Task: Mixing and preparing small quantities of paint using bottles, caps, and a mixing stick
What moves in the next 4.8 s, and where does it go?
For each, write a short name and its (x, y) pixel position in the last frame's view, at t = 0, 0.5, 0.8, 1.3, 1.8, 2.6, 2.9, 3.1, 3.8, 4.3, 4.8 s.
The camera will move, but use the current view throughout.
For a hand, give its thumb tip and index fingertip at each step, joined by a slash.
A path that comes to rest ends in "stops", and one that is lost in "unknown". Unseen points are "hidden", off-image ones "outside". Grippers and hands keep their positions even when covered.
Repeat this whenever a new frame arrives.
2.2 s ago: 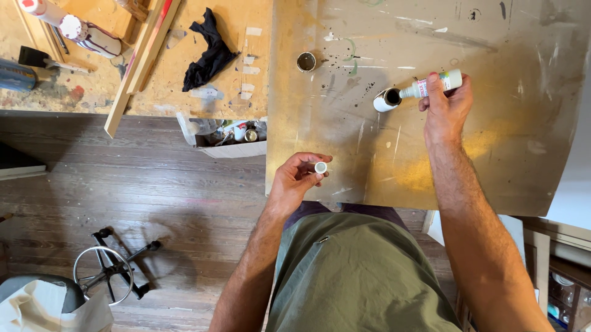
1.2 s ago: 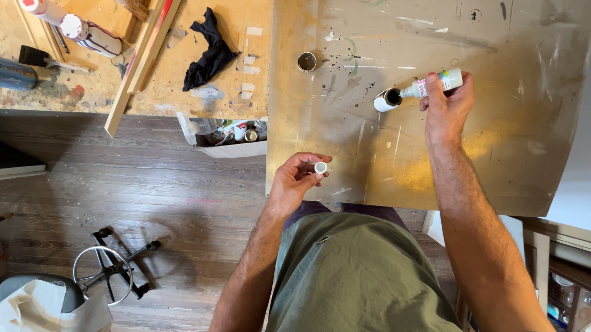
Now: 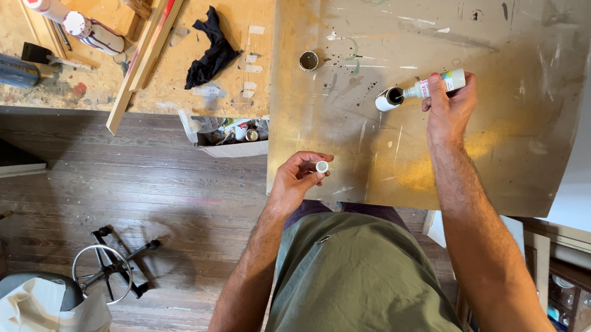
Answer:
small pale green paint bottle: (435, 85) (436, 85) (443, 84) (431, 89) (435, 97) (410, 119) (403, 132) (403, 139) (389, 134) (386, 132) (394, 136)
small white bottle cap: (322, 167) (322, 166) (323, 167) (323, 167) (327, 168) (337, 161) (345, 142) (379, 175) (385, 179) (379, 172) (353, 158)
left hand: (324, 174)/(321, 161) (324, 173)/(322, 160) (325, 174)/(322, 161) (326, 174)/(323, 161) (329, 176)/(327, 162) (341, 171)/(337, 157) (347, 152)/(343, 124) (380, 189)/(383, 121) (387, 192)/(384, 126) (378, 184)/(371, 121) (344, 172)/(374, 123)
right hand: (436, 71)/(446, 74) (440, 72)/(445, 77) (447, 69)/(454, 73) (433, 78)/(446, 81) (456, 87)/(446, 89) (397, 115)/(391, 114) (403, 128)/(392, 128) (404, 132)/(390, 133) (409, 127)/(388, 129) (416, 130)/(404, 123) (421, 134)/(403, 130)

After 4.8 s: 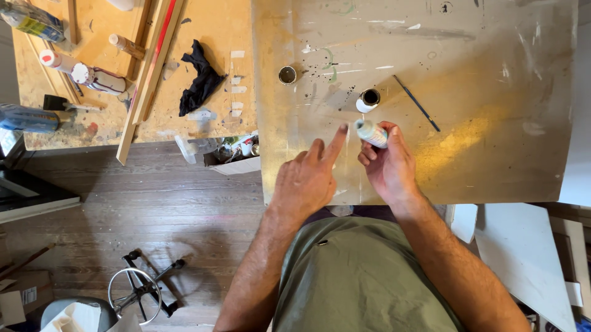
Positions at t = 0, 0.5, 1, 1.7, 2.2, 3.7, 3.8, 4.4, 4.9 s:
small pale green paint bottle: (371, 134) (370, 119) (358, 119) (356, 119) (358, 123) (372, 108) (370, 111) stops
small white bottle cap: (328, 159) (307, 150) (310, 148) (312, 147) (313, 145) (318, 141) (323, 137) (308, 58) (308, 58)
left hand: (321, 174)/(343, 124) (306, 162)/(291, 124) (309, 161)/(289, 125) (309, 159)/(292, 125) (312, 156)/(297, 125) (319, 151)/(305, 122) (324, 146)/(313, 117) (324, 124)/(324, 99) (322, 125)/(328, 101)
right hand: (397, 128)/(379, 126) (386, 123)/(364, 126) (369, 127)/(361, 120) (368, 128)/(359, 117) (364, 136)/(353, 118) (363, 122)/(367, 104) (361, 123)/(366, 103) (378, 143)/(390, 115) (370, 146)/(379, 120)

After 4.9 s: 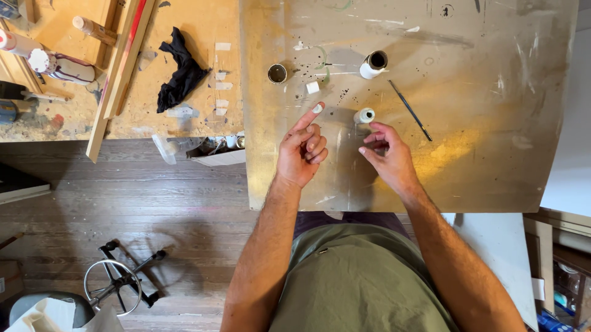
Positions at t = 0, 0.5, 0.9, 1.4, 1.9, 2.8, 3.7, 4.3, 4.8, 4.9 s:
left hand: (312, 131)/(319, 105) (299, 129)/(302, 106) (262, 145)/(269, 123) (254, 120)/(255, 93) (250, 135)/(256, 107) (243, 165)/(250, 134) (241, 176)/(255, 167) (243, 172)/(251, 186) (209, 167)/(209, 166) (140, 145)/(142, 145)
right hand: (360, 151)/(371, 125) (387, 139)/(395, 119) (313, 100)/(310, 79) (307, 198)/(307, 188) (295, 204)/(293, 193) (283, 170)/(294, 137) (286, 170)/(296, 138) (298, 172)/(301, 139) stops

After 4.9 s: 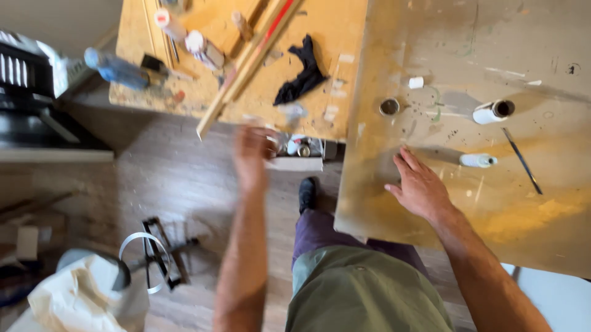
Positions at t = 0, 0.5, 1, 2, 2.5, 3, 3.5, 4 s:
white bottle of red paint: (173, 28) (179, 37) (191, 1) (460, 234) (478, 213) (475, 221) (475, 207) (520, 203)
white cap with red paint: (163, 18) hidden hidden (478, 239) (528, 227) (529, 237) (499, 220) (470, 203)
left hand: (262, 129)/(263, 130) (180, 43)/(179, 20) (204, 18)/outside (482, 256)/(475, 226) (534, 231)/(491, 208) (493, 251)/(511, 214) (484, 197)/(443, 198) (460, 217)/(456, 184)
right hand: (387, 188)/(397, 158) (365, 182)/(394, 158) (365, 170)/(383, 152) (432, 247)/(437, 233) (463, 229)/(474, 208) (456, 228)/(474, 208) (457, 210)/(481, 196) (496, 202)/(531, 183)

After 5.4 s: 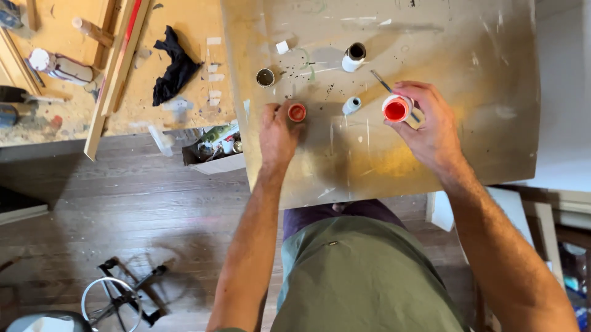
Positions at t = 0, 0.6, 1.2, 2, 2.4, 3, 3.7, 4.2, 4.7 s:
small pale green paint bottle: (352, 105) (352, 105) (357, 100) (363, 99) stops
white bottle of red paint: (397, 109) (394, 118) (443, 116) (404, 84) (391, 88) (388, 86) (383, 87) stops
left hand: (303, 128)/(289, 104) (339, 133)/(329, 104) (361, 112)/(357, 92) (228, 203)/(223, 199) (243, 245)/(238, 243) (249, 248)/(247, 247) stops
right hand: (384, 118)/(397, 91) (381, 128)/(394, 100) (430, 127)/(445, 101) (405, 90)/(403, 68) (396, 90)/(387, 74) (400, 87)/(382, 72) (396, 86)/(375, 74) (394, 83)/(372, 75) (398, 87)/(371, 76)

